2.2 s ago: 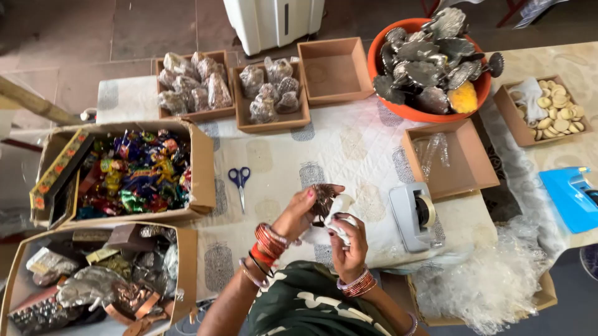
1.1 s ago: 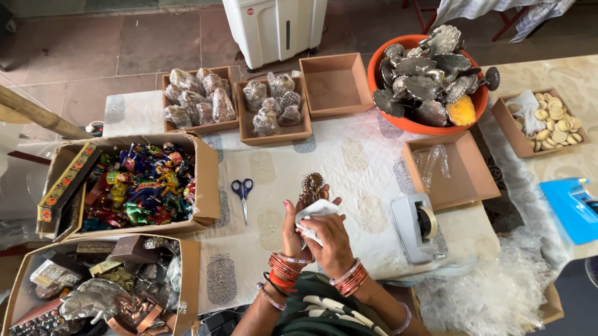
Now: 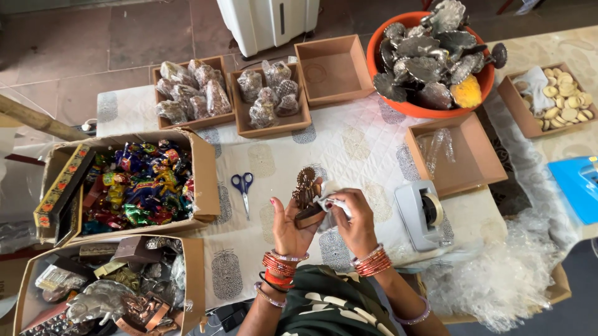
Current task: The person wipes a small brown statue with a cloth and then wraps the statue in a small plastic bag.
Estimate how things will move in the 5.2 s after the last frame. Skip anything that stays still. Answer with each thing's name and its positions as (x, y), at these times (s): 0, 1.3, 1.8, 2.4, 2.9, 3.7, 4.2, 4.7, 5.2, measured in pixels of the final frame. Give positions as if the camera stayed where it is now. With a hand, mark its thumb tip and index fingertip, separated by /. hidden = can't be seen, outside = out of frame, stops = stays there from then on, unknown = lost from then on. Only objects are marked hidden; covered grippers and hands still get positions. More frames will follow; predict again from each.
small brown statue: (306, 197) (313, 213) (313, 212) (306, 205) (305, 200) (309, 209) (311, 206) (313, 209) (310, 211)
white cloth: (331, 202) (316, 198) (319, 187) (306, 202) (302, 207) (315, 185) (343, 166) (324, 186) (319, 189)
left hand: (269, 197)/(314, 182) (278, 205)/(316, 194) (282, 200)/(319, 191) (276, 200)/(311, 191) (273, 198)/(308, 192) (288, 201)/(314, 197) (293, 202)/(312, 192) (295, 201)/(319, 196) (287, 197)/(315, 191)
right hand: (332, 205)/(334, 195) (320, 190)/(318, 182) (333, 187)/(319, 172) (315, 210)/(303, 204) (312, 217)/(299, 215) (327, 187)/(313, 170) (341, 178)/(340, 162) (329, 191)/(322, 178) (327, 196)/(315, 186)

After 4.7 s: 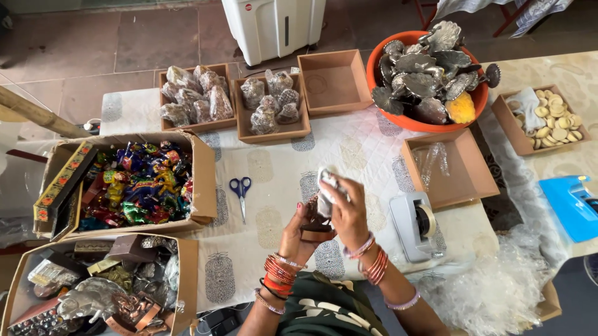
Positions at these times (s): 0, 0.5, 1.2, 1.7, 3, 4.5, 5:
small brown statue: (315, 214) (311, 215) (306, 204) (304, 202) (304, 200) (306, 215) (305, 216)
white cloth: (326, 190) (321, 194) (310, 213) (310, 208) (311, 218) (312, 196) (312, 199)
left hand: (297, 204)/(321, 201) (289, 201)/(317, 196) (279, 199)/(309, 192) (279, 201)/(304, 195) (264, 200)/(303, 188) (275, 206)/(309, 197) (276, 205)/(309, 199)
right hand: (332, 196)/(325, 182) (329, 201)/(318, 190) (321, 228)/(310, 224) (321, 218)/(311, 217) (326, 229)/(310, 220) (325, 210)/(309, 198) (327, 216)/(307, 203)

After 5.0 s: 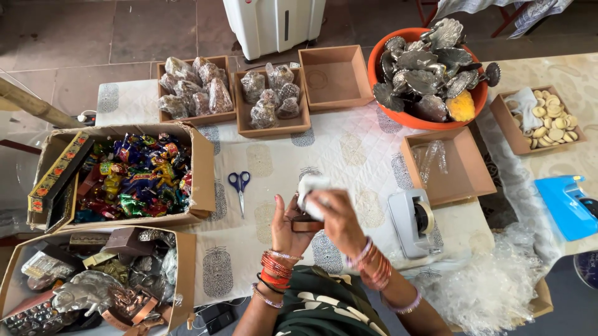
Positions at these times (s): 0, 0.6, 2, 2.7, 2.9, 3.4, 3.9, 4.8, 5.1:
small brown statue: (305, 210) (307, 197) (308, 199) (312, 211) (309, 212) (309, 211) (311, 210) (313, 213) (310, 195)
white cloth: (313, 192) (306, 206) (302, 222) (325, 194) (323, 192) (325, 190) (326, 189) (327, 192) (313, 209)
left hand: (276, 198)/(309, 193) (274, 197)/(303, 195) (274, 195)/(306, 196) (285, 194)/(321, 191) (283, 198)/(318, 192) (281, 195)/(318, 191) (282, 193)/(321, 189) (283, 195)/(320, 190) (278, 192)/(316, 190)
right hand: (327, 210)/(308, 197) (321, 225)/(303, 212) (322, 227)/(303, 225) (331, 204)/(331, 180) (330, 204)/(317, 188) (339, 207)/(319, 182) (335, 201)/(321, 184) (337, 200)/(321, 186) (322, 225)/(303, 211)

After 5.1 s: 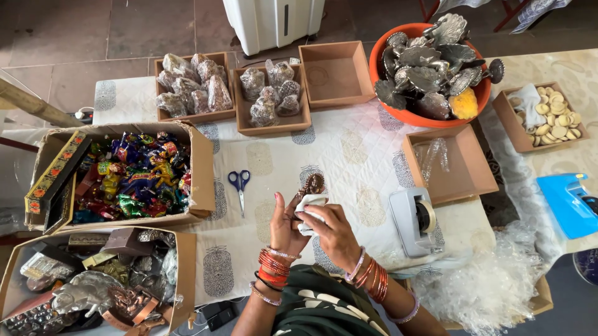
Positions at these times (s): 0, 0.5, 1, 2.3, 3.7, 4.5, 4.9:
small brown statue: (307, 196) (310, 196) (310, 195) (306, 207) (308, 201) (311, 214) (309, 196)
white cloth: (310, 210) (316, 213) (299, 221) (342, 220) (303, 228) (319, 191) (307, 212)
left hand: (275, 194)/(313, 191) (274, 195)/(308, 197) (270, 195)/(317, 190) (294, 200)/(305, 194) (286, 197)/(307, 190) (297, 206)/(312, 201) (287, 201)/(304, 195)
right hand: (320, 226)/(300, 212) (322, 224)/(307, 216) (309, 231)/(293, 220) (351, 221)/(341, 213) (312, 244)/(297, 230) (325, 200)/(320, 174) (314, 223)/(301, 205)

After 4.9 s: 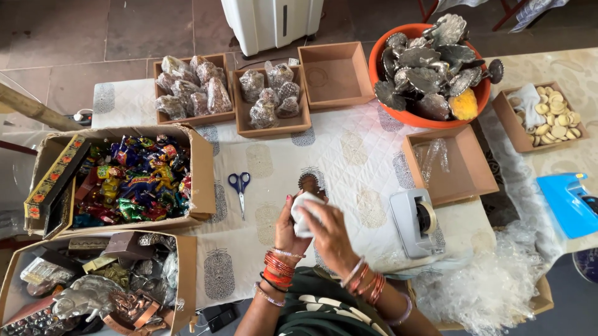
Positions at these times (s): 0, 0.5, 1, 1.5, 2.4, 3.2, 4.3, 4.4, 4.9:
white cloth: (306, 212) (301, 221) (295, 228) (292, 226) (303, 232) (319, 226) (318, 224) (307, 247) (319, 243)
left hand: (286, 201)/(303, 195) (279, 200)/(301, 193) (275, 198)/(300, 189) (272, 196)/(298, 187) (270, 198)/(291, 178) (285, 200)/(296, 177) (293, 196)/(302, 175) (294, 195)/(302, 176) (299, 198)/(305, 178)
right hand: (313, 223)/(300, 205) (311, 229)/(299, 212) (307, 240)/(293, 222) (309, 234)/(289, 220) (312, 236)/(304, 220) (328, 227)/(317, 216) (328, 234)/(313, 206) (321, 250)/(300, 220) (334, 244)/(310, 226)

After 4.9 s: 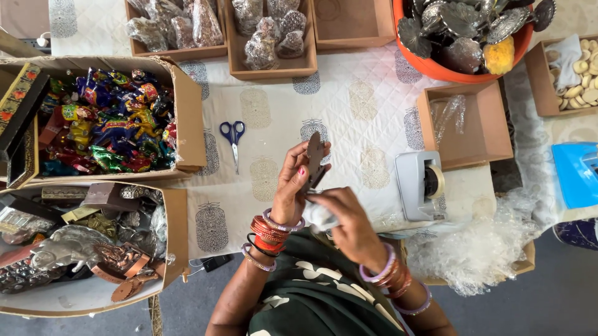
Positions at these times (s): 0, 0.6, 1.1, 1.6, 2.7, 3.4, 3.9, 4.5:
small brown statue: (314, 161) (322, 169) (324, 167) (319, 161) (313, 159) (320, 172) (314, 184) (313, 186)
white cloth: (320, 216) (400, 189) (351, 217) (335, 205) (313, 196) (340, 154) (322, 157) (320, 163)
left hand: (303, 167)/(311, 141) (288, 161)/(314, 150) (297, 161)/(335, 146) (296, 162)/(318, 142) (288, 161)/(311, 142) (295, 164)/(320, 151) (297, 165)/(322, 154) (299, 166)/(323, 156)
right hand: (336, 217)/(311, 196) (398, 195)/(403, 177) (354, 223)/(352, 204) (351, 207)/(335, 184) (330, 202)/(316, 183) (346, 169)/(355, 136) (326, 169)/(333, 137) (334, 170)/(327, 146)

